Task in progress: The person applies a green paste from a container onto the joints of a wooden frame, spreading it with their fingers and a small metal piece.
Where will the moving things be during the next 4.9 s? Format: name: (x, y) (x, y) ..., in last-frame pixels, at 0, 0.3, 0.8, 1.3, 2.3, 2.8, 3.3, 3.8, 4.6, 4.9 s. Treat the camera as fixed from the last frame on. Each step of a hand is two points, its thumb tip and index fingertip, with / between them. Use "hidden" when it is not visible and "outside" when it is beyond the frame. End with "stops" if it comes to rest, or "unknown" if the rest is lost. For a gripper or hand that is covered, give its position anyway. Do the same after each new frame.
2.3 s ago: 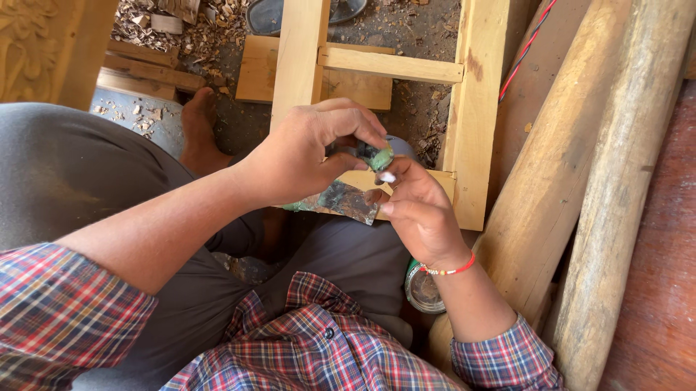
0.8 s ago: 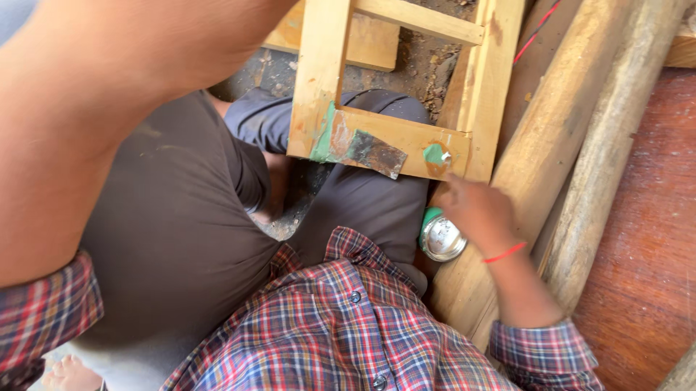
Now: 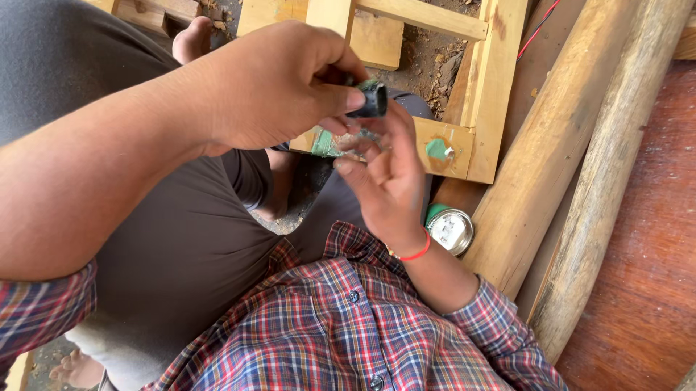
small dark paste tube: (357, 96) (378, 108) (391, 107) (384, 106) (389, 111) (399, 163) (371, 161) (484, 121) (539, 141) (539, 141)
flat metal scraper: (364, 147) (364, 147) (364, 147) (364, 147) (364, 147) (364, 147) (364, 147) (364, 147) (364, 147) (404, 152)
left hand: (359, 96)/(359, 78) (378, 114)/(375, 87) (381, 120)/(387, 68) (377, 138)/(393, 82) (387, 150)/(414, 76) (391, 159)/(371, 127) (367, 131)/(348, 132) (345, 98)/(325, 93) (288, 73)/(292, 72) (288, 67)/(293, 63)
right hand: (349, 157)/(377, 103) (378, 135)/(400, 92) (384, 131)/(424, 90) (386, 132)/(421, 102) (385, 130)/(456, 98) (365, 167)/(436, 132) (359, 170)/(424, 124) (465, 123)/(486, 103) (424, 148)/(445, 119) (407, 166)/(420, 140)

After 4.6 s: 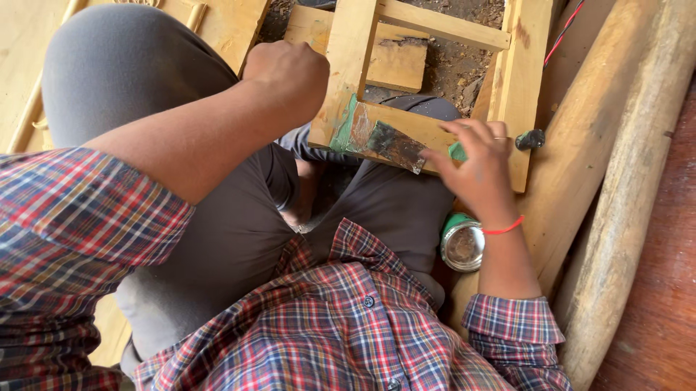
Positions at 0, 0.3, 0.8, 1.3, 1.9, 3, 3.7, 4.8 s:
flat metal scraper: (396, 147) (395, 152) (404, 144) (407, 155) (424, 136) (438, 135) hidden (542, 142)
wooden frame: (422, 133) (422, 133) (427, 124) (426, 137) (432, 106) (413, 130) (439, 141) (431, 132)
left hand: (299, 91)/(302, 91) (298, 86)/(304, 83) (334, 42)/(318, 71) (343, 40)/(327, 75) (367, 35)/(375, 9) (382, 31)/(367, 69) (342, 9)/(336, 57) (337, 77)/(325, 79)
right hand: (425, 155)/(444, 128) (408, 171)/(419, 146) (423, 158)/(427, 139) (430, 173)/(427, 151) (437, 166)/(442, 137) (419, 163)/(427, 133) (488, 188)/(486, 174) (537, 156)/(543, 150)

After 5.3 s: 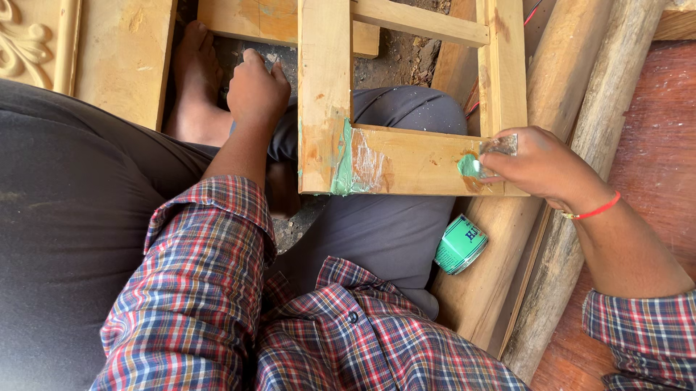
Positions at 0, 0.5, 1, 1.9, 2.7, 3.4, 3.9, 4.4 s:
flat metal scraper: (498, 152) (482, 167) (471, 152) (489, 178) (468, 175) (476, 169) (481, 163) (470, 156)
right hand: (486, 160)/(483, 157) (491, 187)/(479, 163) (510, 160)/(478, 153) (523, 177)/(493, 180) (489, 194)/(463, 186) (512, 174)/(478, 168) (522, 172)/(486, 157) (518, 165)/(479, 154)

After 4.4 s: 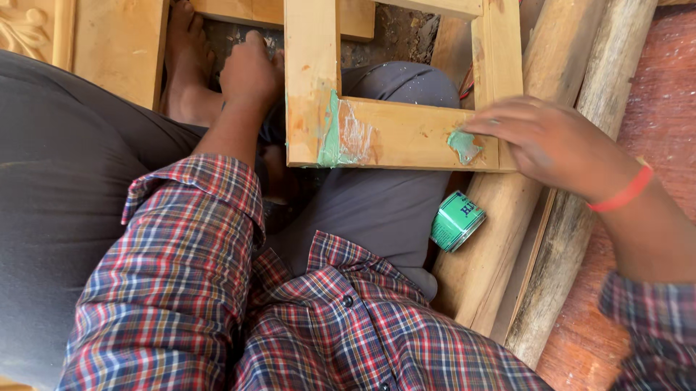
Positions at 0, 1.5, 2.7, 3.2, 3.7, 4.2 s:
flat metal scraper: (468, 130) (481, 139) (447, 131) (467, 124) (483, 144) (347, 113)
left hand: (280, 54)/(260, 51) (289, 55)/(261, 51) (284, 51)/(259, 48) (281, 55)/(256, 48) (283, 55)/(258, 48) (289, 61)/(277, 52)
right hand: (517, 137)/(477, 128) (532, 140)/(490, 134) (492, 128)/(451, 126) (516, 120)/(477, 117) (528, 144)/(488, 138) (392, 119)/(357, 116)

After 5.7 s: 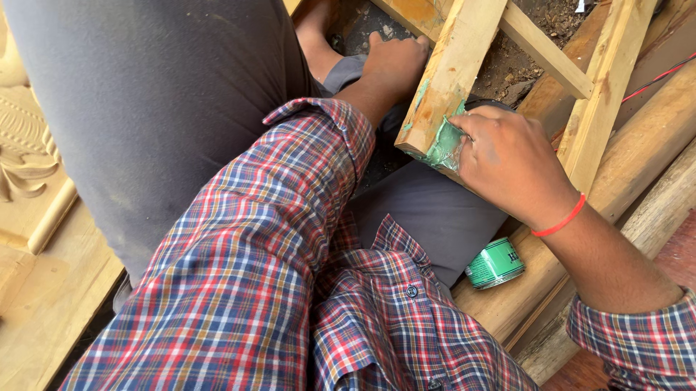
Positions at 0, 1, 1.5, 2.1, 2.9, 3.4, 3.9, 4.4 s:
flat metal scraper: (457, 125) (536, 106) (484, 113) (510, 125) (474, 105) (461, 156) (488, 128) (463, 145)
right hand: (470, 141)/(456, 121) (543, 122)/(534, 98) (505, 126)/(486, 118) (543, 133)/(510, 133) (490, 106)/(472, 95) (485, 156)/(460, 141) (497, 138)/(481, 122) (490, 158)/(463, 144)

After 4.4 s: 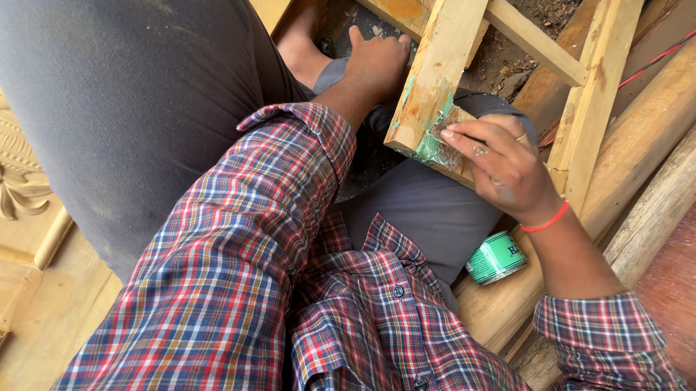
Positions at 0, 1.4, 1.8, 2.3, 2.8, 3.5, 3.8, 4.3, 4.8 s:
flat metal scraper: (446, 136) (444, 124) (439, 144) (518, 111) (531, 119) (689, 259) (665, 269) outside outside
wooden frame: (484, 163) (484, 163) (484, 163) (484, 163) (484, 163) (484, 163) (496, 179) (475, 163) (195, 74)
left hand: (396, 67)/(397, 49) (403, 58)/(405, 46) (402, 56)/(405, 44) (400, 54)/(403, 43) (397, 58)/(401, 43) (449, 13)/(438, 2) (502, 254)/(558, 179) (472, 220)/(564, 138) (53, 188)/(272, 41)
right hand: (475, 147)/(445, 134) (454, 137)/(440, 118) (446, 153)/(431, 134) (509, 127)/(494, 104) (534, 121)/(518, 93) (688, 271)/outside (673, 278)/(675, 254) outside outside

